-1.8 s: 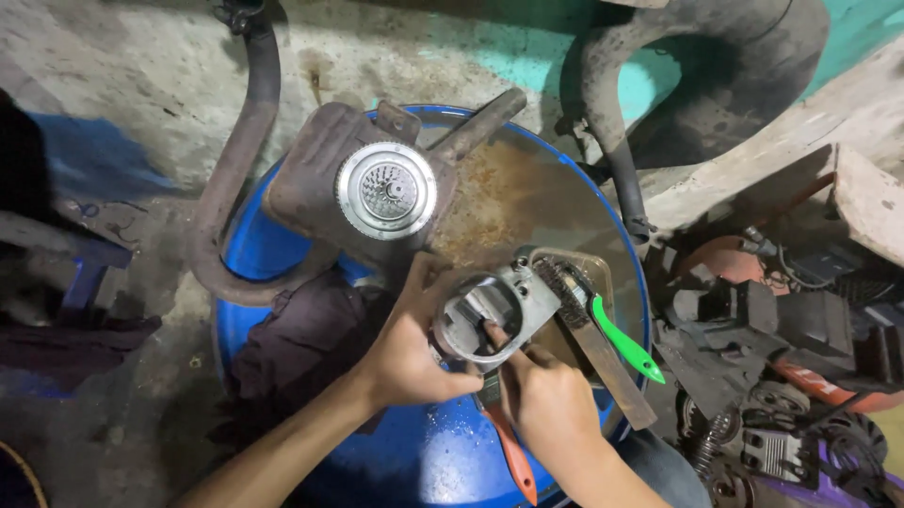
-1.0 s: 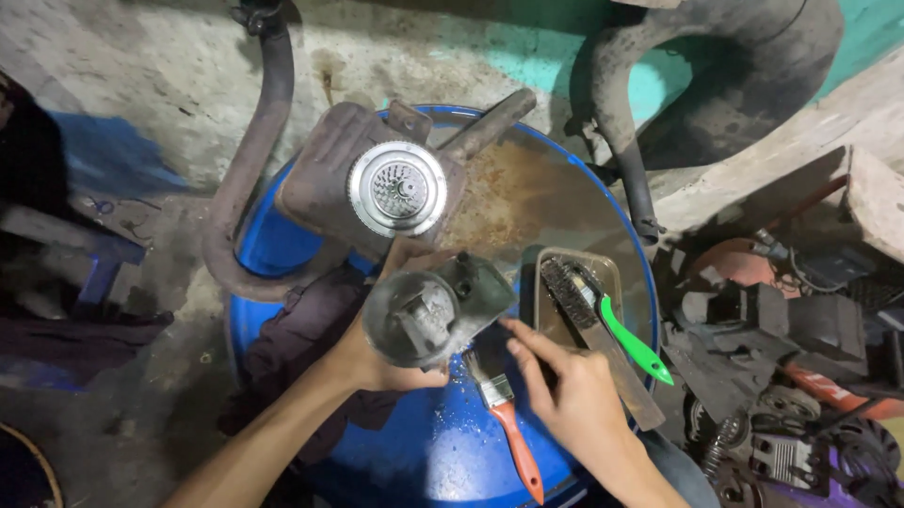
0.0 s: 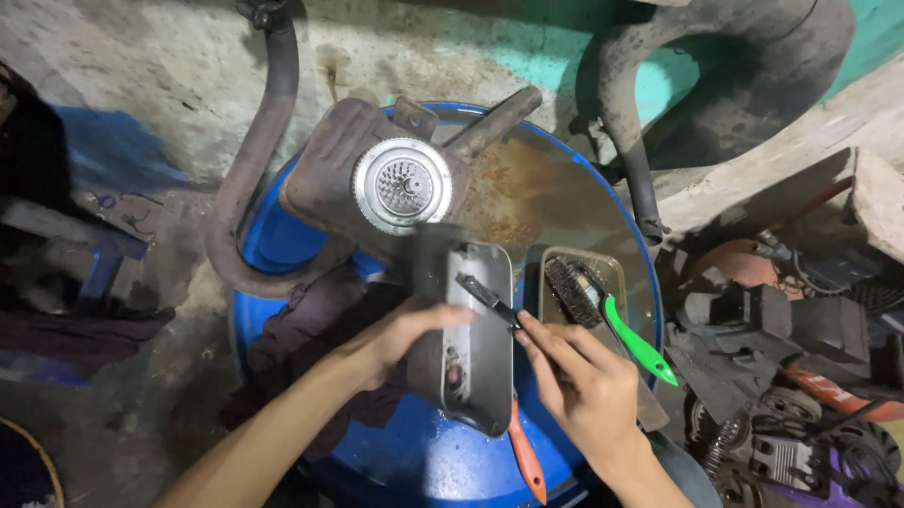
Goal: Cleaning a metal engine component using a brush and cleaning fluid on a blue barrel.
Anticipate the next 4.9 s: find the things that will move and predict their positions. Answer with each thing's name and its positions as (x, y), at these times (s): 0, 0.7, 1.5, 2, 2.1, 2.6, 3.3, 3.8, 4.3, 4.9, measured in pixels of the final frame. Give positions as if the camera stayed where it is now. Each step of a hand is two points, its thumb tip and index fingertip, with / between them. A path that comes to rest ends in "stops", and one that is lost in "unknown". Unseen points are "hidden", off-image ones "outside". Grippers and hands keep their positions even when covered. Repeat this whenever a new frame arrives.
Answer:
grey cast metal engine housing: (462, 332) (442, 299) (445, 302) (445, 300) (446, 300) (447, 299) (450, 298) (433, 313) (417, 316) (422, 321)
small black scrubbing brush: (497, 306) (525, 322) (487, 335) (480, 343) (484, 337) (480, 345) (474, 334) (486, 308) (466, 319) (425, 358)
left hand: (470, 314)/(484, 327) (464, 349)/(415, 299) (466, 352)/(406, 291) (466, 351)/(403, 286) (468, 349)/(403, 288) (465, 353)/(402, 284) (472, 353)/(403, 287) (441, 403)/(405, 289) (405, 403)/(401, 289) (412, 404)/(404, 290)
right hand: (522, 341)/(521, 319) (544, 344)/(542, 328) (512, 355)/(507, 330) (508, 363)/(504, 342) (510, 355)/(503, 334) (511, 361)/(504, 341) (499, 351)/(495, 328) (515, 331)/(509, 314) (486, 342)/(489, 337) (446, 381)/(452, 384)

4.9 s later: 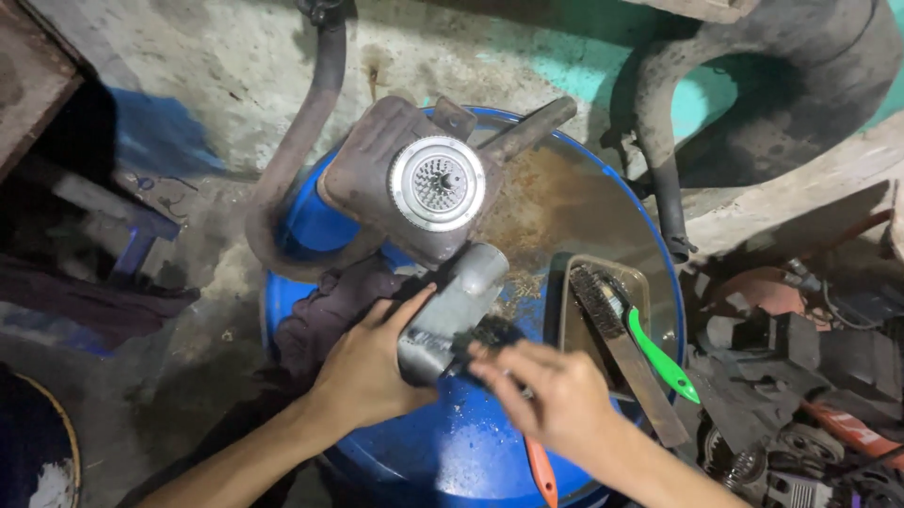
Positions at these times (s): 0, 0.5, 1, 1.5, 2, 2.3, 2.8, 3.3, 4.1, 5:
small black scrubbing brush: (455, 347) (428, 348) (471, 301) (489, 306) (480, 326) (495, 306) (497, 302) (483, 329) (458, 363) (486, 313)
left hand: (435, 394)/(435, 282) (435, 398)/(431, 281) (436, 398)/(427, 294) (439, 396)/(436, 289) (431, 400)/(441, 294) (435, 401)/(442, 295) (435, 400)/(440, 294) (428, 404)/(441, 292) (427, 407)/(443, 296) (436, 408)/(443, 303)
right hand: (475, 370)/(479, 375) (453, 371)/(452, 355) (496, 318)/(501, 319) (514, 319)/(516, 315) (492, 340)/(503, 368) (507, 320)/(522, 346) (513, 318)/(518, 338) (502, 338)/(502, 366) (477, 369)/(509, 416) (504, 330)/(523, 357)

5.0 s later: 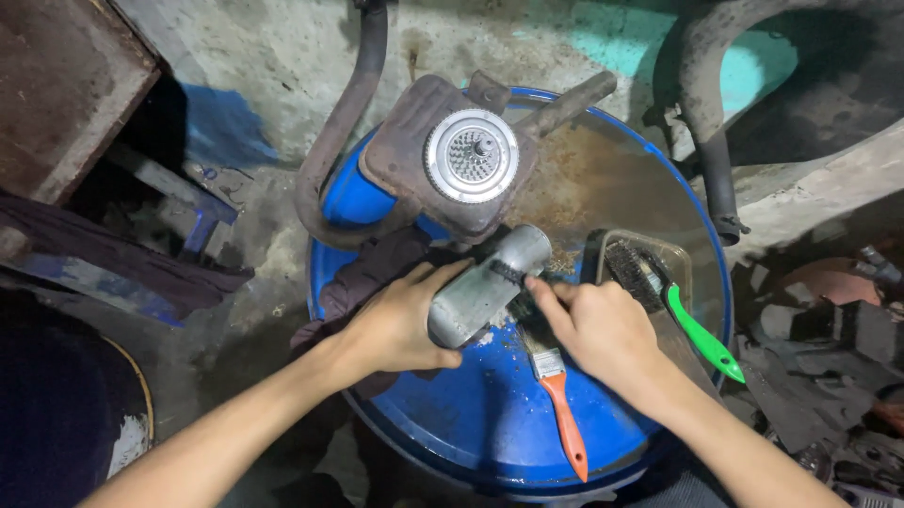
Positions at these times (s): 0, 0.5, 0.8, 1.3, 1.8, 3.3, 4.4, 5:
small black scrubbing brush: (514, 275) (509, 282) (510, 281) (507, 286) (492, 302) (491, 301) (499, 293) (537, 253)
left hand: (462, 359)/(472, 264) (457, 365)/(472, 258) (455, 367)/(473, 259) (461, 365)/(473, 266) (461, 364)/(473, 269) (465, 377)/(478, 261) (461, 351)/(470, 257) (466, 348)/(465, 259)
right hand: (531, 290)/(551, 320) (526, 294)/(554, 344) (525, 290)/(542, 331) (514, 307)/(536, 331) (505, 318)/(527, 339) (500, 320)/(533, 325) (517, 309)/(537, 341) (554, 269)/(566, 306)

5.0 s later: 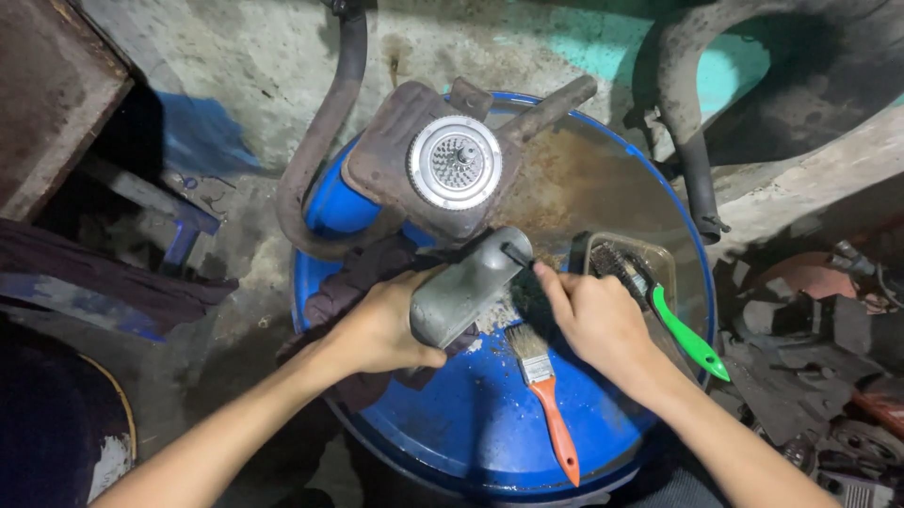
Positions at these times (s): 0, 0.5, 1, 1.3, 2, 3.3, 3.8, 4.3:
grey cast metal engine housing: (468, 288) (468, 290) (473, 293) (488, 308) (449, 350) (439, 327) stops
small black scrubbing brush: (523, 260) (527, 261) (521, 275) (545, 254) (501, 307) (477, 281) (498, 299) (503, 324)
left hand: (453, 359)/(451, 268) (455, 362)/(452, 266) (454, 365)/(455, 267) (466, 385)/(466, 283) (454, 430)/(487, 372) (446, 372)/(465, 324) (445, 357)/(468, 330) (442, 362)/(463, 325)
right hand: (540, 276)/(554, 312) (543, 277)/(551, 309) (536, 293)/(543, 318) (561, 271)/(566, 288) (529, 322)/(520, 309) (495, 303)/(486, 280) (519, 320)/(509, 298) (522, 342)/(509, 332)

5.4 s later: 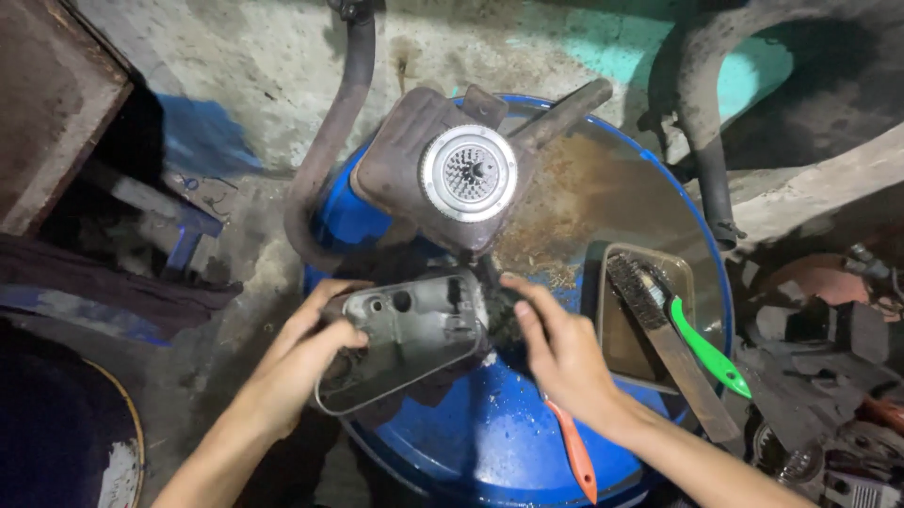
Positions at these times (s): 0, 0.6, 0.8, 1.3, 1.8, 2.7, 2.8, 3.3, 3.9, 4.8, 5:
grey cast metal engine housing: (403, 339) (405, 336) (408, 337) (411, 338) (414, 341) (417, 341) (430, 337) (439, 328) (432, 326) (417, 304) (418, 305)
small black scrubbing brush: (493, 282) (491, 307) (487, 292) (489, 284) (493, 303) (497, 299) (505, 298) (517, 292) (512, 295) (506, 289) (512, 294)
left hand: (360, 338)/(375, 293) (359, 321)/(390, 323) (365, 331)/(386, 312) (371, 332)/(372, 313) (373, 343)/(369, 327) (379, 344)/(378, 328) (390, 347)/(387, 327) (394, 317)/(404, 316) (427, 379)/(395, 285) (402, 284)/(381, 287) (401, 281)/(383, 285)
right hand: (521, 307)/(503, 282) (514, 338)/(499, 310) (504, 325)/(493, 296) (507, 305)/(491, 288) (514, 329)/(499, 304) (519, 325)/(503, 299) (526, 324)/(511, 299) (537, 306)/(518, 289) (533, 311)/(515, 295) (541, 310)/(513, 298) (538, 325)/(515, 311)

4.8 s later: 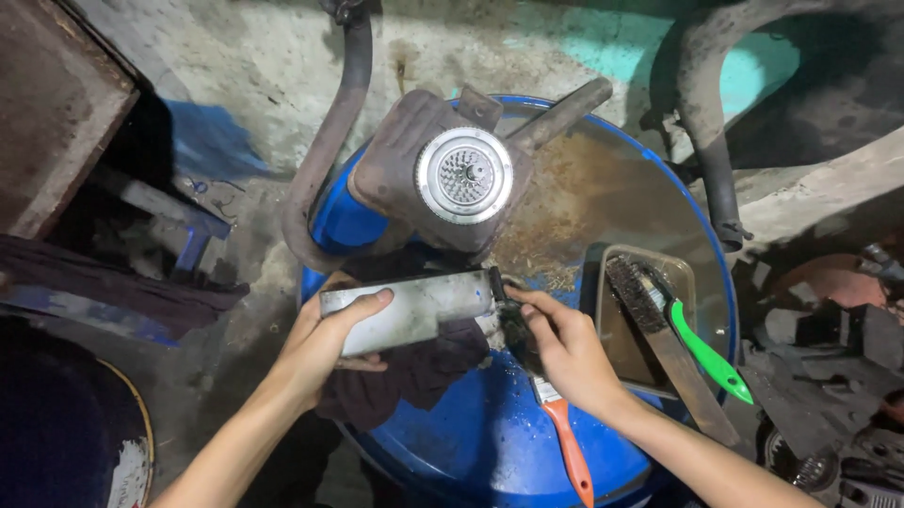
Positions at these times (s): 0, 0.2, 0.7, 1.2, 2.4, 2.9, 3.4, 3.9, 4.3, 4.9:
grey cast metal engine housing: (408, 309) (408, 311) (406, 308) (407, 309) (431, 319) (428, 320) stops
small black scrubbing brush: (500, 294) (506, 298) (501, 305) (496, 318) (508, 309) (497, 335) (512, 297) (510, 311) (500, 313) (439, 360)
left hand: (391, 290)/(373, 292) (391, 287)/(374, 290) (388, 292)/(369, 290) (389, 297)/(366, 289) (417, 357)/(401, 315) (416, 359)/(398, 319) (415, 358)/(393, 320) (414, 355)/(386, 317) (414, 351)/(383, 317) (415, 350)/(391, 313)
right hand: (536, 315)/(507, 303) (532, 330)/(510, 316) (496, 328)/(521, 323) (497, 338)/(514, 336) (513, 321)/(514, 314) (496, 339)/(495, 332) (506, 308)/(511, 303) (507, 315)/(505, 309) (494, 322)/(503, 322) (452, 370)/(453, 363)

